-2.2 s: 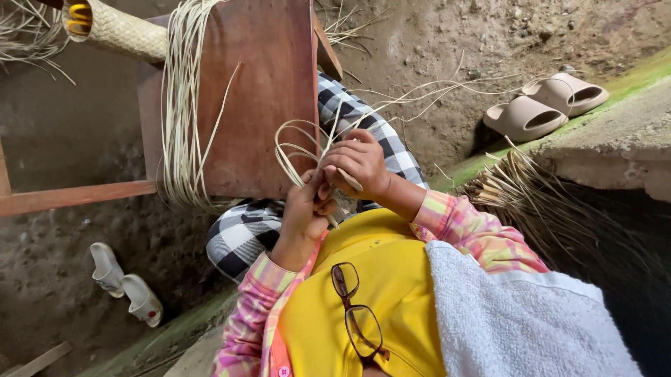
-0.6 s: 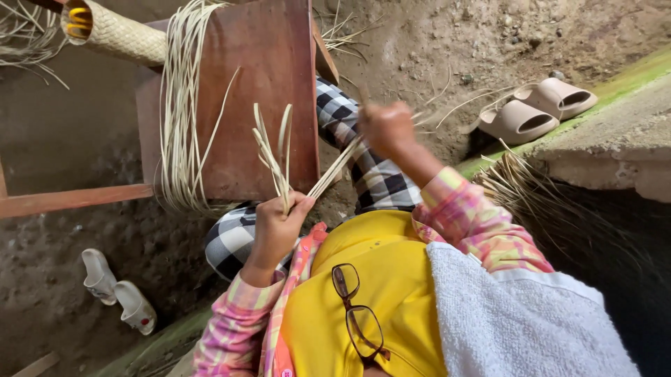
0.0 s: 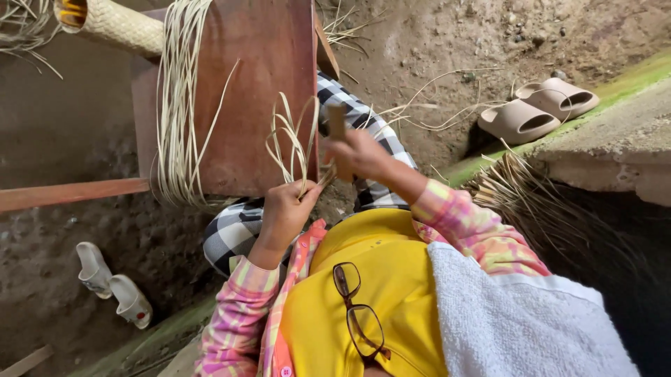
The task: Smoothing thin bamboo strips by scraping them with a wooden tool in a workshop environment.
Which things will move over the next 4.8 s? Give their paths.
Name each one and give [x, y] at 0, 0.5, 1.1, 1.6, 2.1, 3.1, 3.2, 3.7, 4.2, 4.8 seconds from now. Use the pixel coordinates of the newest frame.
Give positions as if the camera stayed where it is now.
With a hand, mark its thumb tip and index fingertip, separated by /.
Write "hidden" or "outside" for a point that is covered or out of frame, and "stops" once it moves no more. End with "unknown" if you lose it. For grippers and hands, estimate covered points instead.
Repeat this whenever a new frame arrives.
flat wooden scraper: [340, 141] [319, 157] [458, 44] [318, 147] [387, 73] [302, 159] [307, 152] [370, 76] [433, 72] [379, 140]
small bunch of thin bamboo strips: [303, 186] [301, 181] [269, 203] [303, 180] [221, 214] [288, 169] [294, 174] [292, 189] [298, 176] [318, 195]
left hand: [319, 191]/[318, 196] [314, 192]/[310, 199] [287, 201]/[286, 212] [302, 189]/[298, 203] [241, 207]/[234, 221] [312, 179]/[308, 190] [323, 180]/[319, 192] [309, 186]/[310, 202] [317, 173]/[318, 186] [338, 191]/[339, 195]
right hand: [328, 144]/[327, 156] [311, 162]/[316, 162] [445, 43]/[450, 70] [308, 162]/[321, 172] [369, 80]/[380, 97] [306, 166]/[318, 164] [310, 160]/[324, 160] [363, 83]/[378, 97] [419, 75]/[422, 85] [361, 143]/[354, 156]

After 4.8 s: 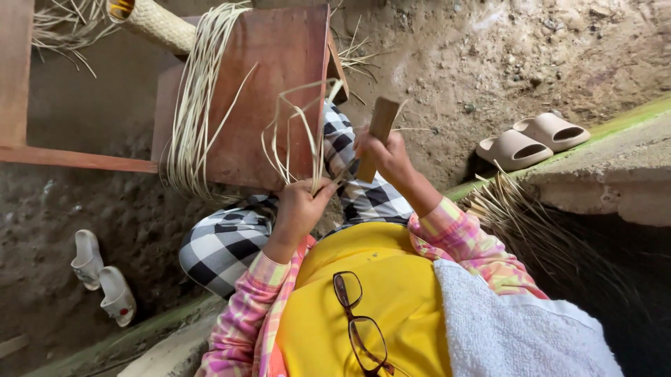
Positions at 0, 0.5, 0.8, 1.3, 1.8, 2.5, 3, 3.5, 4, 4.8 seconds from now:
flat wooden scraper: [376, 139] [355, 156] [378, 132] [403, 69] [336, 107] [446, 41] [411, 58] [316, 117] [392, 76] [376, 97]
small bunch of thin bamboo strips: [316, 185] [319, 183] [307, 183] [302, 172] [321, 131] [300, 161] [293, 149] [299, 153] [291, 190] [290, 161]
left hand: [334, 184]/[335, 187] [331, 184]/[333, 186] [324, 185]/[321, 189] [318, 170]/[319, 178] [335, 133]/[335, 136] [316, 162]/[310, 176] [304, 142]/[306, 156] [318, 142]/[318, 161] [307, 179]/[305, 192] [305, 157]/[306, 167]
right hand: [360, 140]/[352, 153] [342, 162]/[356, 171] [363, 140]/[366, 150] [391, 68]/[404, 99] [337, 120]/[338, 126] [437, 36]/[436, 58] [402, 51]/[398, 62] [314, 125]/[322, 130] [382, 87]/[389, 94] [362, 95]/[352, 112]

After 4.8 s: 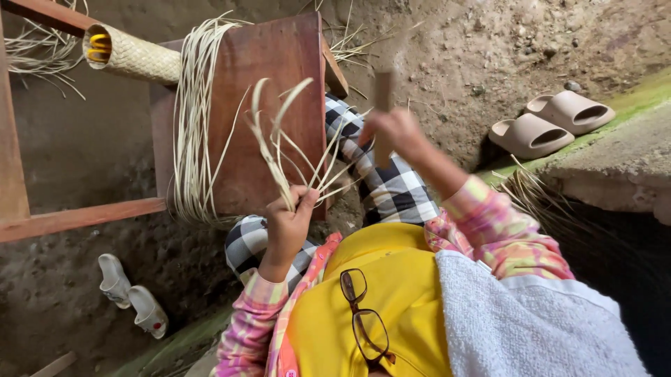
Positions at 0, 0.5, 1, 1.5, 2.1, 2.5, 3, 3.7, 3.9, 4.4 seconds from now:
flat wooden scraper: [383, 118] [352, 114] [499, 48] [347, 164] [409, 96] [470, 65] [346, 186] [332, 179] [359, 109] [478, 44]
small bunch of thin bamboo strips: [299, 197] [300, 205] [280, 212] [314, 197] [298, 222] [287, 223] [313, 191] [312, 192] [311, 204] [304, 220]
left hand: [314, 191]/[316, 200] [314, 201]/[312, 210] [294, 206]/[291, 221] [329, 190]/[328, 204] [314, 220]/[317, 232] [299, 219]/[299, 235] [317, 186]/[319, 196] [319, 191]/[318, 198] [320, 200]/[321, 204] [321, 223]/[316, 237]
right hand: [367, 118]/[358, 136] [349, 133]/[361, 140] [492, 49]/[484, 72] [333, 165]/[335, 188] [397, 113]/[407, 121] [459, 61]/[453, 75] [338, 179]/[323, 178] [333, 181]/[327, 172] [357, 101]/[361, 113] [458, 58]/[455, 71]

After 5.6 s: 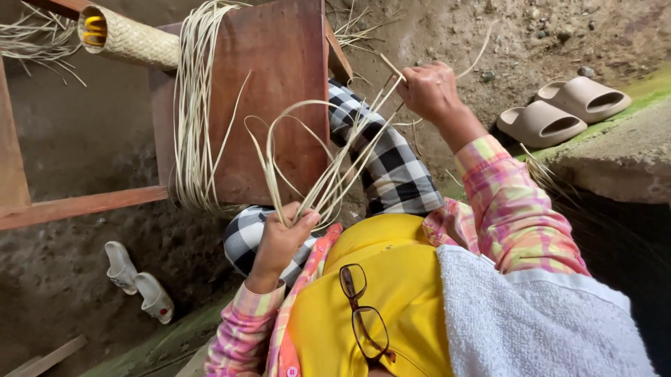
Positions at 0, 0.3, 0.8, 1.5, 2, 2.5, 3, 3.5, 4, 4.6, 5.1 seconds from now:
flat wooden scraper: [396, 71] [404, 72] [406, 76] [342, 140] [399, 106] [450, 75] [377, 160] [422, 99] [448, 95] [338, 151] [415, 82]
small bunch of thin bamboo strips: [298, 214] [286, 203] [275, 197] [310, 197] [297, 200] [305, 193] [310, 187] [312, 199] [299, 197] [311, 195] [261, 206]
left hand: [316, 214]/[310, 226] [302, 203]/[303, 213] [284, 195]/[286, 205] [339, 197]/[334, 207] [313, 198]/[316, 206] [322, 193]/[323, 202] [326, 181]/[330, 191] [331, 196]/[335, 207] [313, 195]/[311, 197] [324, 196]/[322, 203] [270, 203]/[265, 212]
right hand: [398, 74]/[410, 93] [406, 84]/[420, 101] [413, 92]/[425, 99] [337, 161]/[330, 164] [388, 115]/[394, 127] [435, 84]/[428, 93] [353, 165]/[335, 160] [421, 88]/[417, 109] [437, 101]/[426, 105] [332, 163]/[346, 175] [401, 91]/[411, 109]

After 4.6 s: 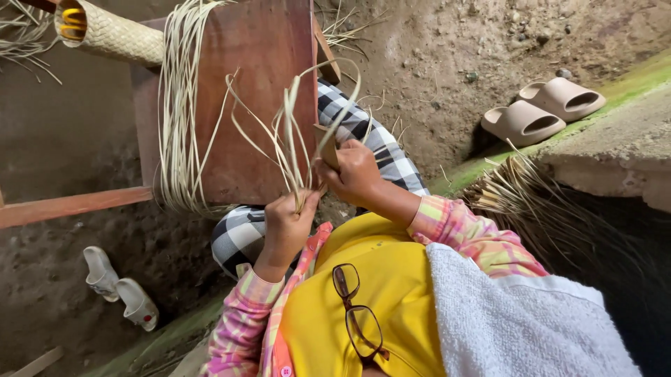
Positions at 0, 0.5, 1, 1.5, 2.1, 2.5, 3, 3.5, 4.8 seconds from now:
flat wooden scraper: [328, 150] [404, 80] [307, 135] [339, 111] [441, 67] [443, 114] [403, 154] [363, 193] [469, 63]
small bunch of thin bamboo strips: [302, 194] [251, 205] [294, 167] [302, 187] [287, 199] [288, 191] [313, 181] [319, 184] [276, 216]
left hand: [315, 195]/[313, 201] [261, 202]/[256, 212] [314, 152]/[303, 187] [320, 186]/[320, 196] [307, 200]/[307, 206] [304, 184]/[308, 190] [328, 172]/[325, 175] [334, 179]/[332, 185] [298, 220]/[296, 222]
right hand: [322, 161]/[337, 173] [390, 89]/[400, 108] [312, 144]/[323, 145] [338, 126]/[351, 133] [424, 74]/[419, 84] [426, 104]/[411, 111] [390, 187]/[379, 179] [337, 183]/[333, 174] [451, 71]/[449, 85]

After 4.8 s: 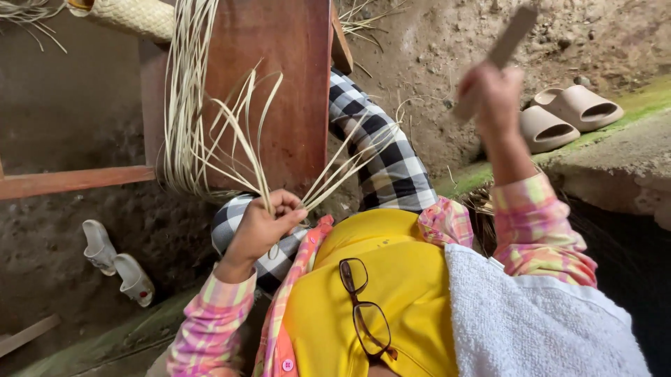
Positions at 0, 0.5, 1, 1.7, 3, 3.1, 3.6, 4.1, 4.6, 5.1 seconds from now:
flat wooden scraper: [495, 65] [406, 129] [416, 138] [431, 102] [369, 148] [349, 156] [415, 95] [490, 76] [486, 92] [380, 198]
small bunch of thin bamboo strips: [284, 207] [313, 187] [321, 180] [333, 189] [306, 192] [309, 190] [292, 207] [239, 229] [269, 197] [318, 189]
left hand: [306, 213]/[304, 214] [333, 188]/[330, 186] [344, 182]/[342, 179] [354, 190]/[351, 191] [323, 200]/[323, 194] [326, 198]/[325, 193] [318, 211]/[317, 210] [263, 234]/[260, 234] [286, 198]/[281, 201] [332, 180]/[329, 188]
right hand: [475, 72]/[472, 86] [378, 138]/[369, 152] [392, 141]/[371, 156] [411, 92]/[419, 104] [350, 156]/[356, 171] [335, 166]/[343, 181] [400, 109]/[411, 119] [480, 83]/[487, 98] [462, 89]/[444, 110] [349, 183]/[340, 172]

